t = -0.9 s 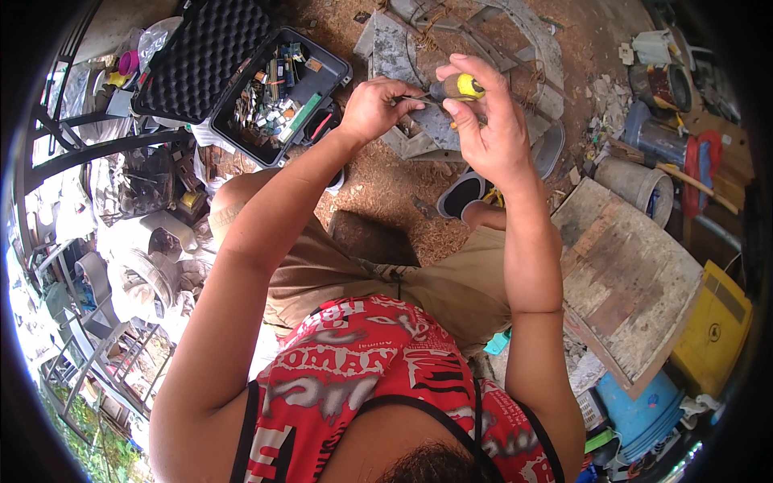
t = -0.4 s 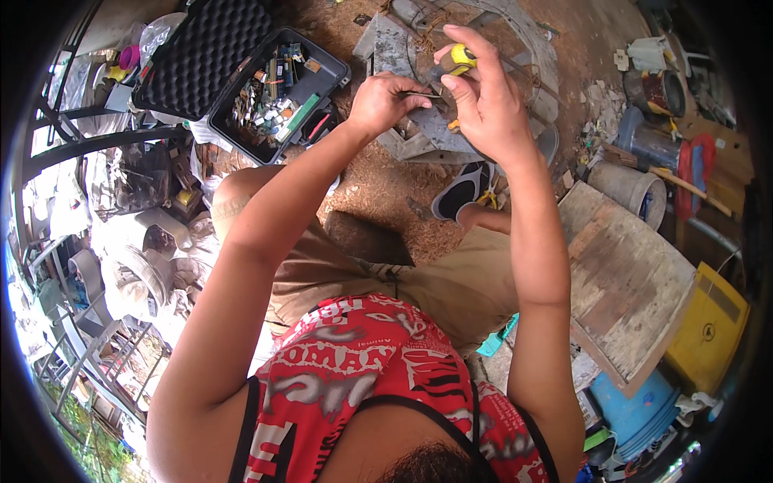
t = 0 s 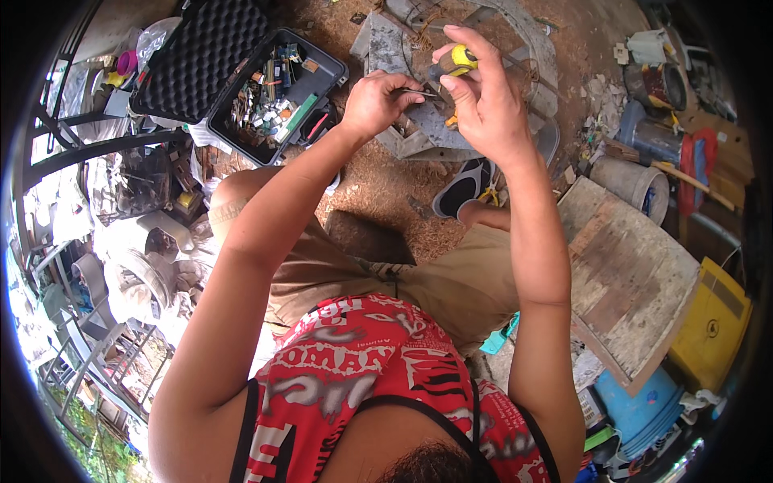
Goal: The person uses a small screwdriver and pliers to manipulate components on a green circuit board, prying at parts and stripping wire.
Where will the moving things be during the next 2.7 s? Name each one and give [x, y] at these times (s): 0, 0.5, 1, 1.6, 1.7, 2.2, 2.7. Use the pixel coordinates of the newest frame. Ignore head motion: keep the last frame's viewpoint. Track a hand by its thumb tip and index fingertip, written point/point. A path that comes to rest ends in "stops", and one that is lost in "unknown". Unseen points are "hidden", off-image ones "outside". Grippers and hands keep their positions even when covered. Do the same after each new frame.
orange and black pliers: [449, 120] [449, 120] [449, 120] [603, 78] [526, 74] [531, 77] [520, 94]
right hand: [446, 78]/[448, 32] [442, 70]/[445, 22] [472, 129]/[503, 75] [564, 100]/[600, 47] [530, 107]/[549, 47] [527, 110]/[544, 60] [522, 118]/[551, 72]

